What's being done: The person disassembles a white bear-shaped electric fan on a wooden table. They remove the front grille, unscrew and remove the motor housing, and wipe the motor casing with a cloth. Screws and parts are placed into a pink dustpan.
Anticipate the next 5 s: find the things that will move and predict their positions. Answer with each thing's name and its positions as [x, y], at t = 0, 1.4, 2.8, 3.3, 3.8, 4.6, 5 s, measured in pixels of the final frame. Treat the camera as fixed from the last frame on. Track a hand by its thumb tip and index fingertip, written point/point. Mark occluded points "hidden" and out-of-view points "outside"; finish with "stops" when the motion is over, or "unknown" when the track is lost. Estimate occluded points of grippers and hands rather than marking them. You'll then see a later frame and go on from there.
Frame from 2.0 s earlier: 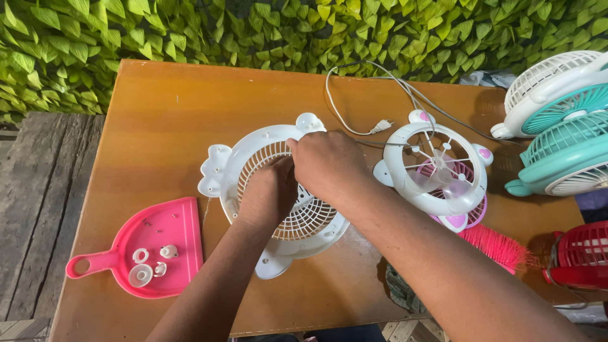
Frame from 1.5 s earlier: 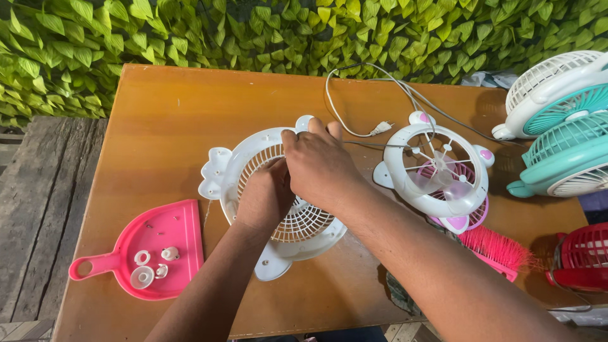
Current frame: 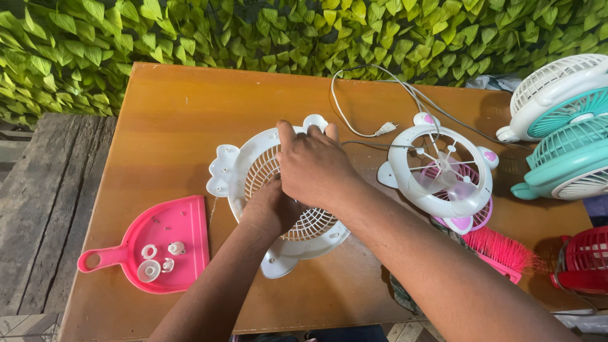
white slotted motor cover: hidden [299, 196] hidden [303, 199] [301, 194] [299, 185] [308, 180]
yellow and black screwdriver: hidden hidden hidden hidden hidden [308, 156] [401, 161]
left hand: [308, 198]/[301, 184] [307, 200]/[297, 184] [316, 203]/[294, 175] [311, 209]/[290, 173] [311, 205]/[288, 175] [311, 208]/[282, 172] [315, 206]/[282, 163]
right hand: [282, 159]/[290, 144] [289, 154]/[298, 143] [301, 168]/[294, 133] [299, 167]/[302, 143] [292, 164]/[295, 148] [302, 160]/[305, 143] [403, 164]/[404, 156]

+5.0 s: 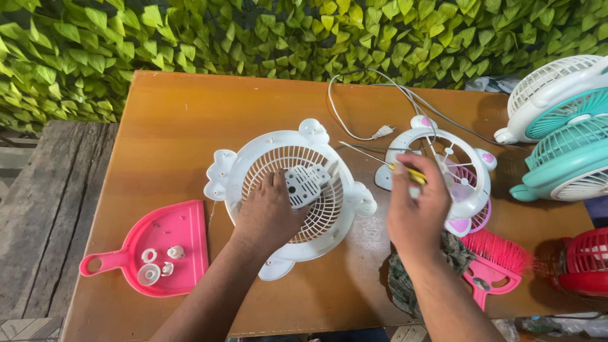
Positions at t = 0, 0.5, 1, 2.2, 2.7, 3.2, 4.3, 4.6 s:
white fan rear housing with grille and motor: [290, 195] [291, 193] [291, 194] [297, 127] stops
white slotted motor cover: [302, 184] [278, 208] [260, 245] [298, 251] [287, 254] [297, 230] [289, 226] [290, 224]
yellow and black screwdriver: [391, 165] [379, 230] [370, 221] stops
left hand: [310, 210]/[276, 169] [285, 239]/[252, 188] [263, 284]/[231, 228] [301, 279]/[280, 231] [271, 287]/[264, 245] [264, 251]/[261, 237] [263, 232]/[265, 242] [261, 231]/[261, 245]
right hand: [395, 168]/[396, 160] [376, 237]/[384, 230] [335, 235]/[324, 233] [335, 245]/[339, 226] [314, 266]/[315, 244] [324, 233]/[330, 226] [298, 224]/[298, 220] [290, 234]/[289, 223]

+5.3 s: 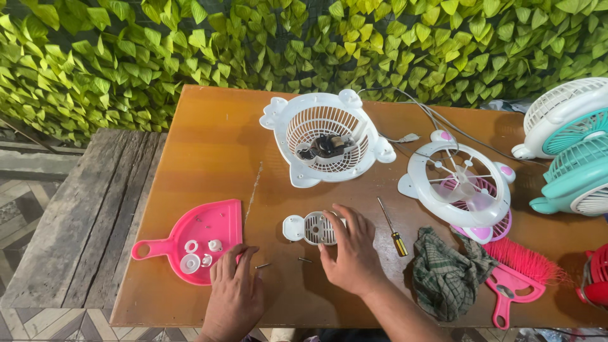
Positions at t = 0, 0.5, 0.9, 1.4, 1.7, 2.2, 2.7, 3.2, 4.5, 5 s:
white slotted motor cover: [317, 228] [350, 217] stops
long metal screw: [263, 265] [263, 265] [258, 267] hidden hidden hidden hidden [221, 205] stops
left hand: [257, 278]/[251, 250] [234, 272]/[239, 247] [251, 276]/[248, 268] [255, 272]/[251, 262] [198, 258]/[175, 239] [172, 247]/[155, 228] [173, 246]/[156, 226] [175, 248]/[154, 226] [181, 256]/[170, 235] [181, 257]/[170, 235]
right hand: [322, 247]/[328, 215] [352, 237]/[364, 207] [300, 271]/[302, 260] [264, 260]/[266, 259] [254, 220]/[258, 222] [223, 208]/[227, 206] [204, 208]/[202, 205] [246, 213]/[249, 206] [247, 221]/[247, 218] [236, 224]/[236, 219]

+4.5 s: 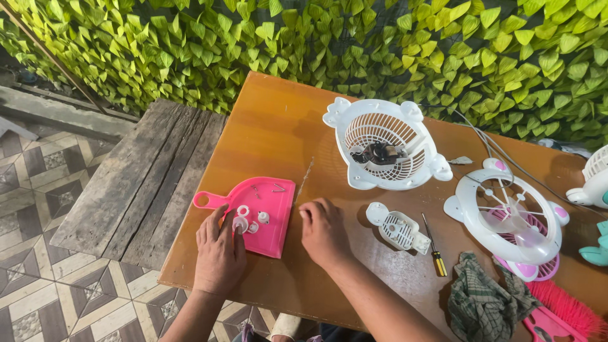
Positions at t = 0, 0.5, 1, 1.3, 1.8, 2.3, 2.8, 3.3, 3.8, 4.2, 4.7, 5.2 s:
white slotted motor cover: [398, 229] [398, 229] [395, 230] [383, 246] [377, 268] [378, 264] [377, 260] [349, 267] [352, 268] [368, 257] [379, 253] [390, 249]
yellow and black screwdriver: [434, 247] [434, 247] [434, 247] [434, 247] [434, 247] [434, 247] [434, 247] [434, 247] [434, 247] [434, 247] [434, 247] [502, 293]
green checked cloth: [486, 301] [486, 301] [486, 301] [486, 301] [486, 301] [491, 305] [502, 305] [383, 250] [389, 256] [402, 255] [381, 259] [380, 265]
left hand: [239, 233]/[232, 211] [239, 234]/[233, 211] [238, 237]/[232, 215] [259, 241]/[254, 213] [365, 267]/[359, 239] [361, 273]/[356, 238] [370, 282]/[357, 233] [351, 282]/[347, 262] [361, 281]/[357, 254] [367, 280]/[362, 243] [337, 278]/[343, 251] [354, 287]/[351, 259]
right hand: [304, 213]/[305, 211] [295, 214]/[296, 210] [395, 255]/[416, 233] [387, 272]/[400, 260] [400, 271]/[409, 262] [479, 308]/[499, 299] [498, 313]/[527, 311] [373, 253]/[389, 241] [382, 269]/[394, 241] [400, 264]/[413, 247] [372, 269]/[388, 244] [483, 310]/[493, 316]

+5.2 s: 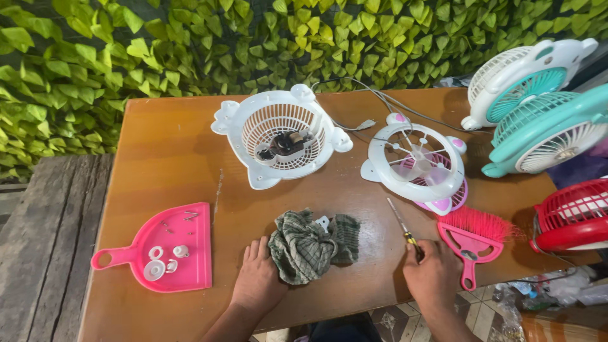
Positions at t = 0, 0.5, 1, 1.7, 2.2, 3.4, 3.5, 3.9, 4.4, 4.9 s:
white slotted motor cover: [322, 225] [320, 224] [295, 239] [302, 235] [303, 236] [291, 224] [290, 223] [286, 226] [297, 213] [286, 218]
yellow and black screwdriver: [406, 231] [434, 237] stops
green checked cloth: [310, 246] [310, 246] [322, 215] [348, 213] [348, 214] [301, 208] [317, 197] [312, 197] [332, 192] [315, 197]
left hand: [292, 276]/[283, 251] [290, 274]/[282, 249] [293, 263]/[275, 232] [295, 262]/[279, 230] [296, 263]/[280, 231] [287, 258]/[278, 240] [292, 245]/[279, 219] [290, 240]/[280, 222] [295, 236]/[283, 213] [289, 236]/[280, 209]
right hand: [409, 248]/[418, 250] [404, 244]/[429, 227] [311, 226]/[310, 208] [331, 223]/[328, 211] [329, 226]/[326, 213] [281, 234]/[277, 219] [292, 212]/[289, 197] [291, 214]/[292, 197] [309, 208]/[308, 189] [289, 212]/[289, 193]

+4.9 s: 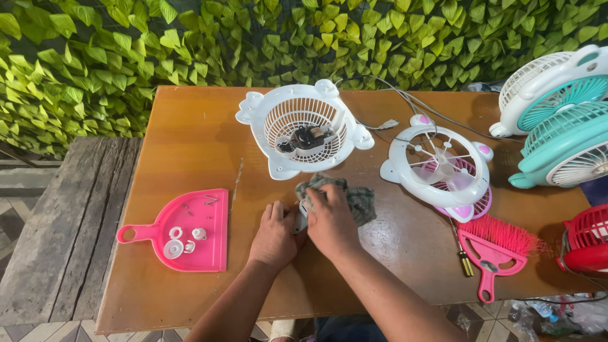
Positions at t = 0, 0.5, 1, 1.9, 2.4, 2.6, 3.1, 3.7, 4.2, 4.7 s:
white slotted motor cover: [303, 215] [300, 218] [312, 209] [335, 194] [330, 191] [303, 209] [302, 211] [304, 198] [305, 187] [325, 208]
green checked cloth: [333, 196] [330, 195] [322, 199] [322, 204] [323, 205] [333, 198] [335, 201] [321, 198] [330, 205] [356, 200]
left hand: [305, 232]/[298, 205] [301, 234]/[295, 217] [299, 232]/[296, 221] [295, 232]/[294, 223] [299, 233]/[293, 224] [304, 232]/[294, 211] [306, 235]/[295, 210] [296, 236]/[285, 217] [298, 232]/[305, 186] [331, 228]/[322, 183]
right hand: [307, 208]/[309, 190] [309, 216]/[303, 197] [300, 217]/[294, 198] [301, 224]/[298, 202] [306, 225]/[300, 199] [311, 210]/[307, 184] [313, 212]/[313, 184] [306, 227]/[301, 188] [324, 234]/[322, 200] [348, 223]/[356, 195]

